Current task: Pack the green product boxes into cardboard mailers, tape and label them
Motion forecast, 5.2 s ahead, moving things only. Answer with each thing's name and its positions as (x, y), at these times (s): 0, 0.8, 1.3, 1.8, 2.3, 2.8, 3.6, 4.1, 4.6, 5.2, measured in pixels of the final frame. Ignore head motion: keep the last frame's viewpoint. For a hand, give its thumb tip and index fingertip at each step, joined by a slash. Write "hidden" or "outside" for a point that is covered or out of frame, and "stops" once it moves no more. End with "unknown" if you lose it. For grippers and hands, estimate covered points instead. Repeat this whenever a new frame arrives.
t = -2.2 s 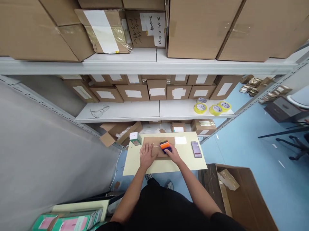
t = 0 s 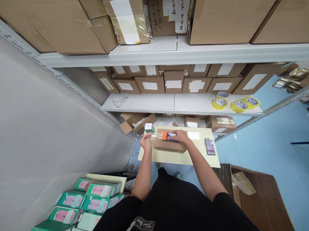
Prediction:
orange and blue tape dispenser: (168, 136) (166, 136) (165, 137) (198, 138) (196, 140) (196, 148) (199, 151) stops
left hand: (150, 134)/(150, 133) (156, 137)/(155, 138) (159, 135)/(159, 137) (157, 134)/(158, 135) (157, 134)/(158, 136) (156, 134)/(158, 135) (163, 136)/(159, 136) (154, 132)/(153, 132) (165, 146)/(161, 139) (164, 150)/(159, 139)
right hand: (168, 138)/(173, 138) (164, 138)/(170, 137) (163, 138)/(170, 136) (197, 139)/(205, 140) (193, 141)/(199, 140) (197, 153)/(197, 152) (180, 138)/(186, 135) (192, 134)/(190, 133) (185, 145)/(186, 141) (187, 151)/(187, 141)

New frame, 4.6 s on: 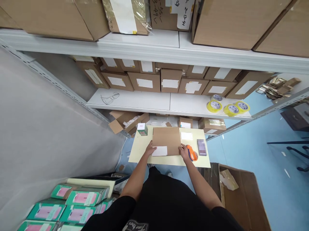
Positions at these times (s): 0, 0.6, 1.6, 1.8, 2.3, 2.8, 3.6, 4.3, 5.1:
brown cardboard mailer box: (166, 141) (168, 140) (167, 142) (167, 141) (165, 139) (164, 134) (167, 147) (164, 164) outside
left hand: (158, 147)/(154, 140) (157, 152)/(152, 140) (159, 157)/(157, 144) (159, 152)/(158, 146) (158, 151)/(157, 149) (158, 147)/(158, 146) (157, 159)/(158, 159) (155, 185)/(158, 185) outside
right hand: (179, 147)/(180, 142) (181, 153)/(182, 143) (176, 152)/(180, 138) (175, 151)/(179, 137) (170, 138)/(171, 129) (167, 131)/(168, 121) (168, 132)/(170, 130) (163, 153)/(159, 146) outside

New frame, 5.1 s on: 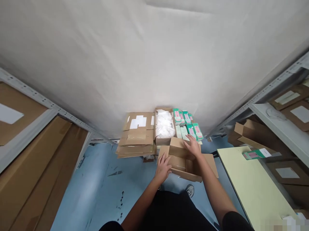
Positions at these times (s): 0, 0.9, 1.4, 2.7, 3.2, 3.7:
brown cardboard mailer box: (185, 162) (166, 159) (164, 159) (258, 186) (280, 190) (284, 189)
white packing paper: hidden hidden (161, 127) outside outside hidden
left hand: (171, 172)/(171, 170) (155, 169)/(155, 168) (156, 168)/(156, 168) (239, 184)/(241, 183) (256, 178)/(258, 179) (261, 155)/(265, 157)
right hand: (185, 141)/(185, 135) (162, 131)/(161, 129) (166, 129)/(164, 129) (282, 205)/(292, 197) (299, 208)/outside (275, 165)/(283, 166)

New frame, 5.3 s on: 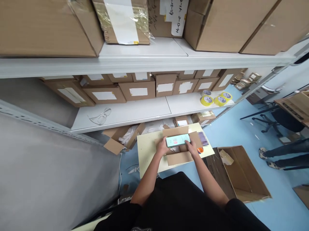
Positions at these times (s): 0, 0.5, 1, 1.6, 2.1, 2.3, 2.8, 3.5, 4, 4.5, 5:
brown cardboard mailer box: (179, 146) (178, 145) (179, 143) (183, 161) (180, 228) outside outside outside outside outside (182, 200)
green product box: (178, 140) (177, 148) (177, 148) (184, 168) (184, 224) outside outside outside outside outside (184, 210)
white packing paper: (175, 150) (175, 150) (184, 142) (215, 183) outside outside hidden hidden hidden hidden hidden
white packing paper: hidden hidden hidden hidden hidden hidden hidden outside outside outside (188, 212)
right hand: (186, 140)/(187, 136) (187, 143)/(190, 137) (188, 147)/(188, 138) (193, 160)/(187, 150) (185, 211)/(174, 206) outside outside outside outside outside (189, 191)/(181, 185)

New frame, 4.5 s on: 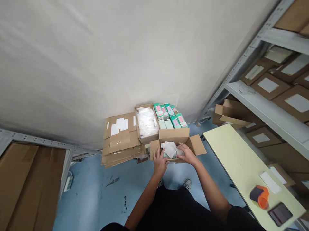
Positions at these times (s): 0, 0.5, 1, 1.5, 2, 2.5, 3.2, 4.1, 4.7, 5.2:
brown cardboard mailer box: (175, 147) (222, 150) (248, 159) (251, 153) (247, 156) (246, 157) (247, 154) (242, 154) stops
orange and blue tape dispenser: (260, 196) (260, 196) (260, 196) (260, 196) (260, 196) (260, 196) (260, 196) (260, 187) (248, 184) (250, 177)
green product box: (168, 155) (215, 156) (239, 160) (243, 151) (237, 145) hidden hidden hidden hidden hidden
white packing paper: (170, 150) (227, 154) (254, 160) (255, 150) (258, 149) (258, 149) (258, 149) hidden hidden hidden
left hand: (168, 162)/(168, 162) (211, 161)/(211, 160) (231, 161)/(231, 160) (232, 150)/(236, 149) (233, 142)/(237, 136) (224, 150)/(235, 147) (239, 143)/(245, 136) (236, 152)/(242, 149) stops
right hand: (177, 156)/(175, 147) (236, 158)/(238, 150) (267, 174)/(274, 169) (257, 164)/(266, 159) (257, 183)/(267, 187) unknown

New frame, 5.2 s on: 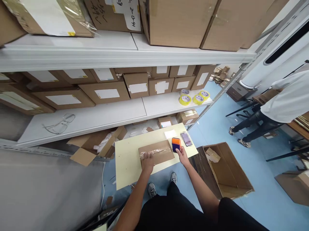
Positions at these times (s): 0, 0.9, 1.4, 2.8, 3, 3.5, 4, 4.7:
orange and blue tape dispenser: (175, 148) (168, 149) (168, 149) (167, 151) (161, 151) (159, 150) (159, 152) (179, 146)
left hand: (153, 164)/(153, 154) (153, 166)/(152, 154) (155, 154)/(153, 148) (133, 152)/(134, 153) (133, 159)/(133, 161) (140, 157)/(140, 160) (142, 156)/(141, 157) (145, 154)/(144, 154)

